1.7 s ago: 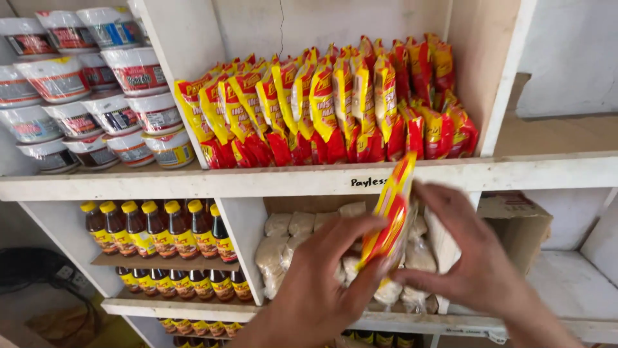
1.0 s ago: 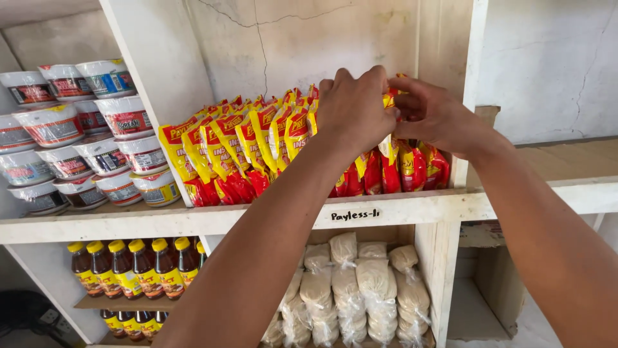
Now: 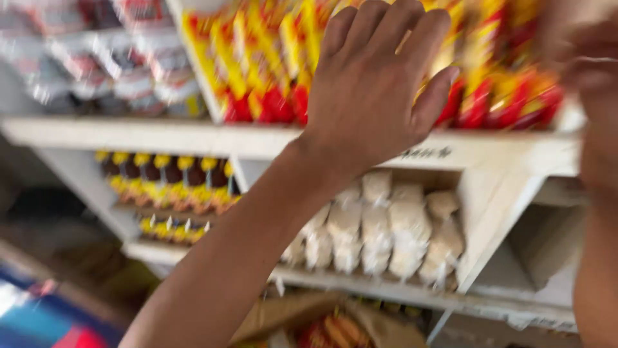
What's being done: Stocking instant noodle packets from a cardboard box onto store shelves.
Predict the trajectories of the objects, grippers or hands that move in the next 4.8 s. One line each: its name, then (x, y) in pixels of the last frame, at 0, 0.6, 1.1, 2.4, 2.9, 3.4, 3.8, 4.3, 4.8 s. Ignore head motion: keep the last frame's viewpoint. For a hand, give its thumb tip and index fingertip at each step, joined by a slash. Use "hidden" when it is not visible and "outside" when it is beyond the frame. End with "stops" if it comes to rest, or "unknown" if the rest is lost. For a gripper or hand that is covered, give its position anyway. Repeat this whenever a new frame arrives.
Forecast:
left hand: (443, 71)/(437, 22) outside outside outside outside outside outside outside outside
right hand: (579, 96)/(573, 89) outside outside outside/(304, 330) (307, 343)/(311, 337) outside outside outside outside/(304, 343)

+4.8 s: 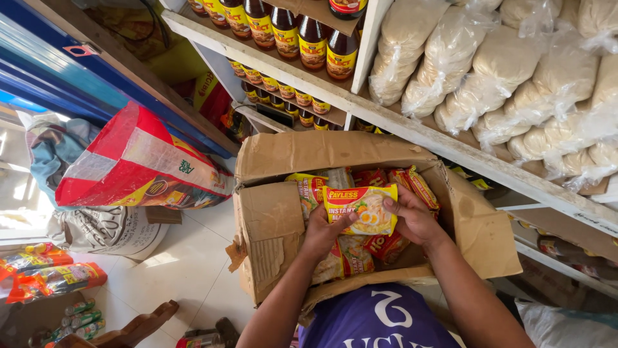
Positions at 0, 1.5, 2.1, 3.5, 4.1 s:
yellow Payless instant mami packet: (360, 210) (411, 227) (411, 229) (384, 219) (382, 193)
left hand: (354, 216)/(348, 208) (417, 284)/(372, 215) (417, 285)/(372, 215) (344, 207)/(340, 194) (340, 205)/(344, 205)
right hand: (384, 201)/(380, 191) (456, 270)/(430, 205) (457, 267)/(431, 205) (413, 207)/(424, 182) (424, 210)/(420, 202)

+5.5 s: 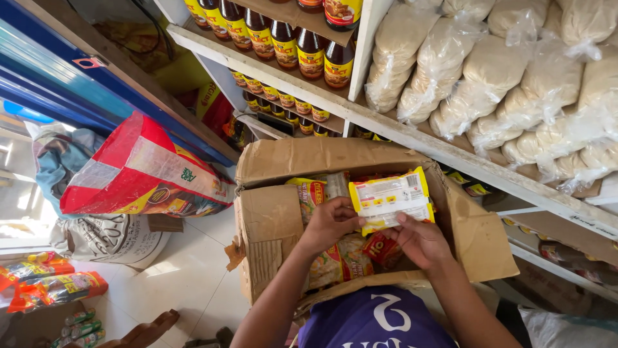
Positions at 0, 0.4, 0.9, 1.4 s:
yellow Payless instant mami packet: (391, 200) (392, 200) (368, 206) (363, 206)
left hand: (364, 220)/(359, 204) (362, 223)/(351, 198) (361, 235)/(362, 203) (354, 224)/(359, 217)
right hand: (400, 217)/(398, 202) (391, 224)/(404, 201) (367, 233)/(370, 211) (384, 218)/(394, 196)

